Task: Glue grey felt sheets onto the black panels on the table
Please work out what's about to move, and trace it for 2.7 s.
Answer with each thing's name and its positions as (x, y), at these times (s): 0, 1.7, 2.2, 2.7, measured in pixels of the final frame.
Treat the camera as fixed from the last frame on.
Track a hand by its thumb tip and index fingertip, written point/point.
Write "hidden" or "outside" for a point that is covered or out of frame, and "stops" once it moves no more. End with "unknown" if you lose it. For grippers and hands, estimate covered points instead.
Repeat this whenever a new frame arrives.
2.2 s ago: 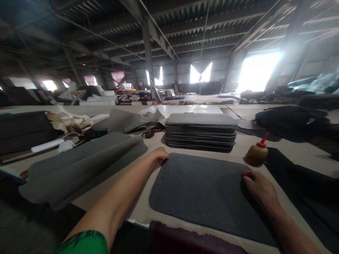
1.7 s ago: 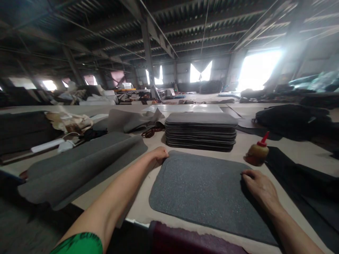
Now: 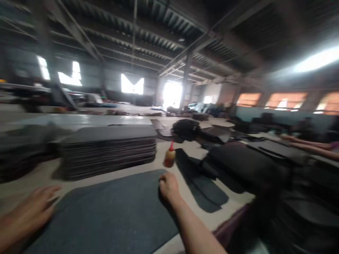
grey felt-covered panel: (109, 215) (119, 233) (116, 225) (111, 113)
right hand: (166, 182)/(161, 181) outside/(167, 227) (183, 203)/(170, 207) (155, 94)/(155, 97)

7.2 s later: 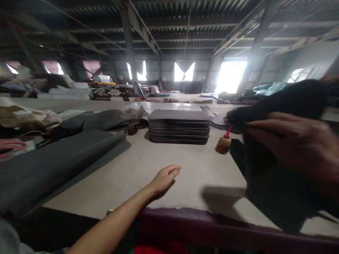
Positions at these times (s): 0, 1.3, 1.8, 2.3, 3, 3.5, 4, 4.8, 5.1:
glue bottle with red nozzle: (224, 144) (224, 144) (224, 144) (224, 144) (224, 144) (213, 147) (197, 150) (157, 171) (156, 171)
left hand: (179, 171)/(182, 169) (156, 164)/(153, 160) (151, 158)/(150, 158) (166, 168)/(167, 163) (193, 194)/(194, 183) (191, 192)/(195, 185) (195, 195)/(195, 186) (196, 199)/(197, 188) (196, 200)/(197, 187)

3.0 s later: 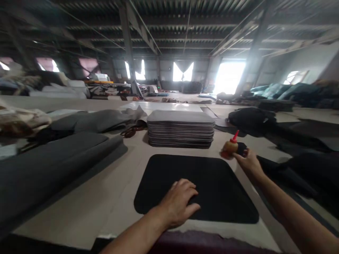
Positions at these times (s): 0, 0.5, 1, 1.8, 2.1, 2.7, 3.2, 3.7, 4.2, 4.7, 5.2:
glue bottle with red nozzle: (230, 148) (219, 152) (204, 159) (158, 187) (157, 188) (151, 181) (148, 184) (147, 178) (147, 177) (148, 176) (151, 168)
left hand: (200, 209)/(200, 195) (197, 207)/(201, 199) (202, 212)/(202, 200) (204, 218)/(204, 202) stops

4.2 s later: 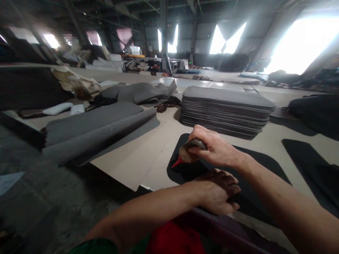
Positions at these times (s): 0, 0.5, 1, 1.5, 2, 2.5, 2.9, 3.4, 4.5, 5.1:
glue bottle with red nozzle: (191, 152) (190, 151) (192, 145) (194, 137) (197, 130) (208, 126) (252, 137) (311, 158) outside (336, 181)
left hand: (241, 208)/(240, 192) (241, 208)/(241, 192) (242, 209)/(240, 191) (240, 207)/(240, 191) (240, 208)/(239, 191) (240, 208)/(242, 192) (238, 207)/(242, 192) (236, 203)/(243, 191) (237, 201)/(242, 190) (236, 200)/(242, 190)
right hand: (191, 149)/(191, 146) (191, 150)/(190, 147) (193, 143)/(193, 139) (195, 135)/(196, 131) (198, 128)/(199, 124) (209, 124)/(210, 120) (254, 134)/(254, 130) (321, 158)/(318, 151) outside outside

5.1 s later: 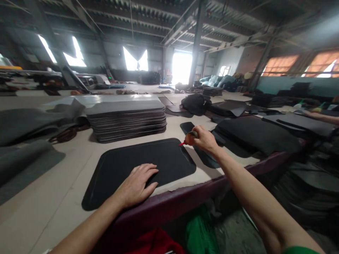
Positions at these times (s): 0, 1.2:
glue bottle with red nozzle: (191, 138) (176, 170)
left hand: (155, 184)/(159, 173) (119, 178)/(126, 172)
right hand: (193, 137)/(193, 135) (177, 167)/(178, 162)

